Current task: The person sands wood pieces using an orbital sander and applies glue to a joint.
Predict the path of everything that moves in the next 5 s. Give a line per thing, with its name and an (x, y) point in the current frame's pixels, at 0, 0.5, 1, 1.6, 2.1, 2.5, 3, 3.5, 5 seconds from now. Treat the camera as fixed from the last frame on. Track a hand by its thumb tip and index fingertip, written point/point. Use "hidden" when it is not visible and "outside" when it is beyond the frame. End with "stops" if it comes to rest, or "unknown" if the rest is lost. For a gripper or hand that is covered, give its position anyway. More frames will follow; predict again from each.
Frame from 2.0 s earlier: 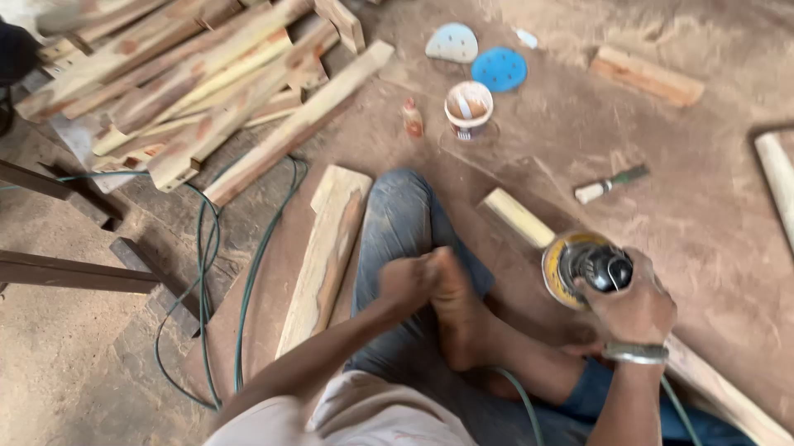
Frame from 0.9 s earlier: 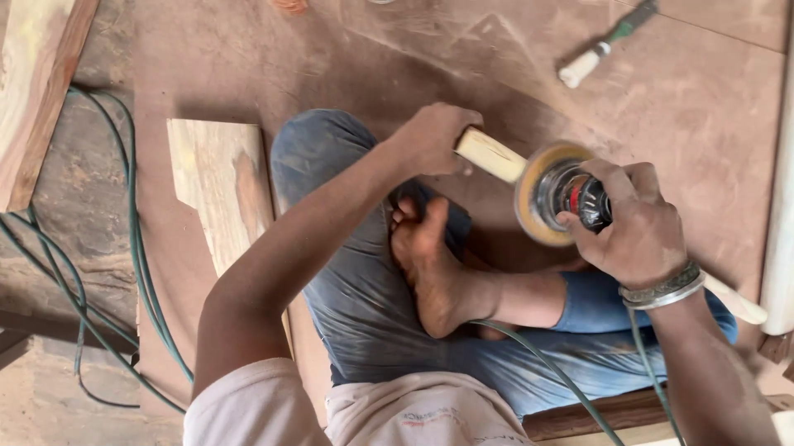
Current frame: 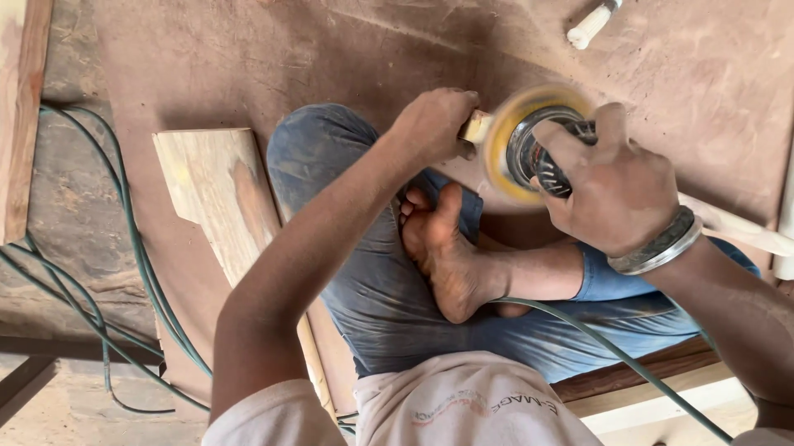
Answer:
black and yellow orbital sander: (546, 149) (535, 235) (529, 197) (531, 198) (535, 183) (488, 180) (535, 190) (547, 204) (558, 195)
tapered wooden plank: (633, 188) (619, 183) (636, 214) (618, 216) (628, 215) (611, 200) (630, 207) (633, 211) (646, 215)
left hand: (467, 156)/(473, 114) (459, 138)/(481, 105) (458, 168)/(480, 133) (455, 169)/(483, 139) (452, 166)/(481, 138) (463, 169)/(475, 151) (454, 166)/(482, 135) (457, 167)/(479, 136) (467, 161)/(488, 126)
right hand: (549, 193)/(541, 132) (538, 267)/(539, 219) (534, 226)/(529, 182) (532, 232)/(523, 177) (528, 216)/(540, 162) (499, 221)/(474, 171) (544, 228)/(538, 170) (541, 234)/(545, 183) (554, 230)/(558, 179)

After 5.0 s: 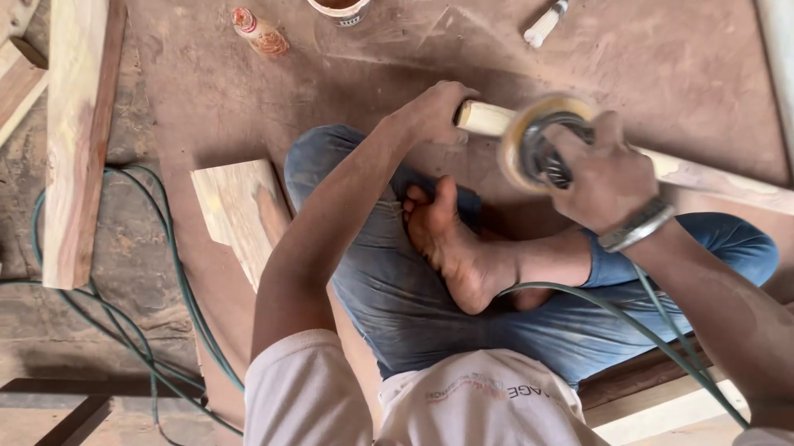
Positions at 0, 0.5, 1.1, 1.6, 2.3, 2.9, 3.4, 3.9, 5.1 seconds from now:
black and yellow orbital sander: (552, 146) (559, 156) (543, 152) (549, 160) (561, 124) (537, 129) (504, 124) (504, 132) (538, 145)
tapered wooden plank: (655, 166) (666, 178) (621, 155) (623, 166) (594, 167) (607, 145) stops
left hand: (465, 137)/(481, 101) (468, 140)/(486, 102) (456, 132)/(478, 100) (463, 144)/(487, 101) (482, 129)/(494, 88) (485, 109)/(485, 87) (564, 201)/(511, 100) (568, 193)/(508, 112) (600, 221)/(556, 114)
right hand: (554, 184)/(549, 129) (555, 181)/(555, 133) (547, 179)/(514, 157) (561, 185)/(551, 132) (562, 145)/(577, 68) (540, 153)/(531, 102) (516, 150)/(498, 121) (527, 169)/(499, 128) (546, 177)/(532, 131)

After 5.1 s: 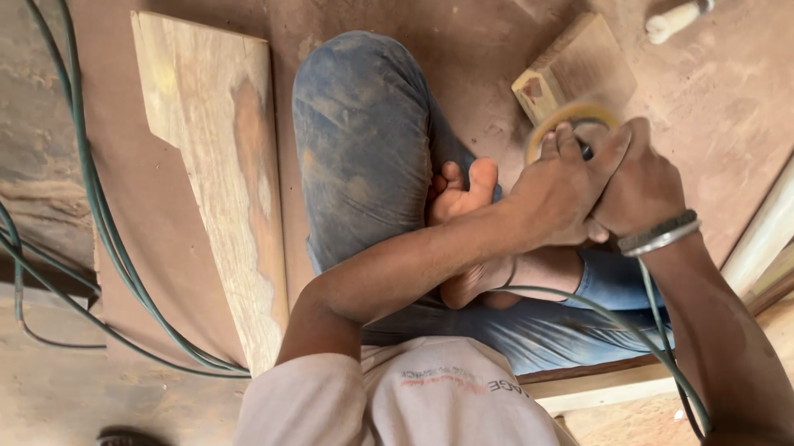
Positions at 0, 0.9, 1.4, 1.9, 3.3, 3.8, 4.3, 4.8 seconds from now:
black and yellow orbital sander: (578, 144) (607, 155) (603, 143) (562, 154) (563, 154) (640, 169) (691, 130) (714, 126)
tapered wooden plank: (608, 136) (608, 136) (628, 196) (621, 163) (604, 199) (591, 193) (604, 194) (602, 178)
left hand: (602, 235)/(622, 122) (559, 60)/(541, 37) (588, 29)/(587, 20) (640, 49)/(625, 48) (609, 53)/(622, 64) (585, 10)/(607, 2) (556, 15)/(555, 19) (558, 24)/(558, 28)
right hand: (570, 178)/(578, 125) (584, 176)/(670, 133) (586, 187)/(588, 140) (558, 204)/(545, 148) (561, 202)/(564, 136) (621, 189)/(698, 147) (681, 145)/(747, 120) (659, 94)/(717, 47)

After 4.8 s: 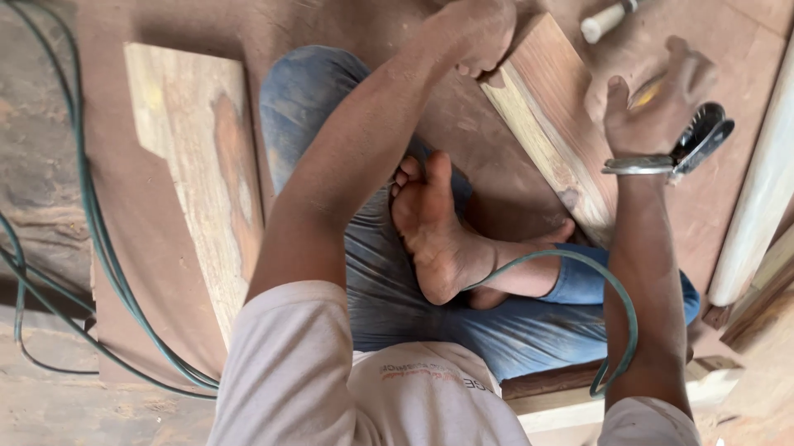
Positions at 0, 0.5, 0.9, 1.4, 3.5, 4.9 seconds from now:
tapered wooden plank: (583, 186) (524, 124) (511, 100) (511, 86) (496, 83) (504, 77)
scraper with white handle: (619, 12) (570, 53) (544, 75) (540, 64) hidden hidden
left hand: (517, 46)/(518, 49) (472, 60)/(472, 59) (470, 57)/(470, 53) (467, 62)/(463, 58) (451, 51)/outside (457, 27)/(451, 27)
right hand: (626, 100)/(671, 49) (536, 1)/outside (553, 10)/outside (551, 13)/(554, 15) unknown

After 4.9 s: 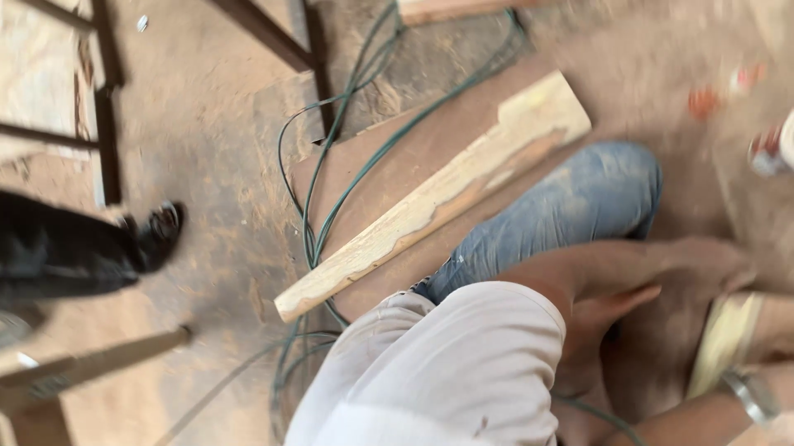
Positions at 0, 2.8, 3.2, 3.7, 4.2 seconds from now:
tapered wooden plank: (734, 353) (773, 324) (770, 327) (772, 328) (790, 336)
left hand: (741, 288)/(737, 282) (772, 283)/(758, 275) (760, 281)/(757, 277) (777, 291)/(769, 273) (787, 290)/(777, 276)

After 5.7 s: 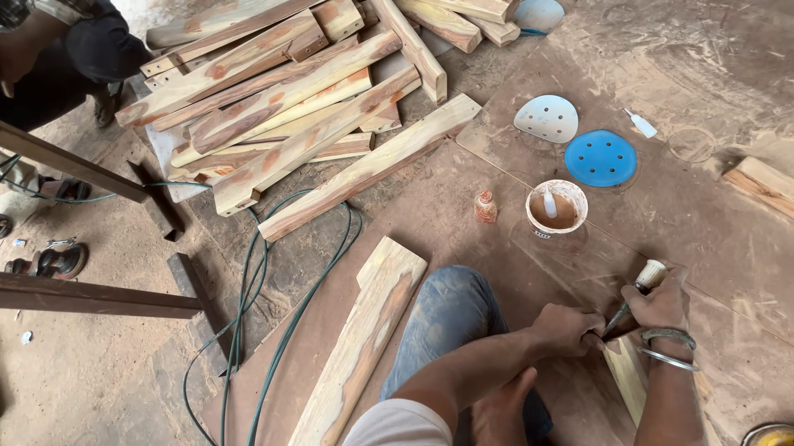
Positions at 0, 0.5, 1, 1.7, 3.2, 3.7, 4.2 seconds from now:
tapered wooden plank: (635, 390) outside outside outside outside outside outside
scraper with white handle: (633, 297) (649, 299) (643, 295) (652, 304) (721, 320) (741, 320) (722, 309)
left hand: (602, 346)/(596, 334) (608, 346)/(612, 329) (612, 342)/(611, 329) (616, 351)/(613, 326) (643, 340)/(639, 318) (659, 300)/(661, 323) (679, 298)/(674, 320)
right hand: (628, 288)/(666, 269) (644, 283)/(678, 262) (637, 285)/(675, 255) (646, 291)/(700, 268) (732, 308)/(748, 311) (772, 291)/(746, 308) (724, 286)/(715, 299)

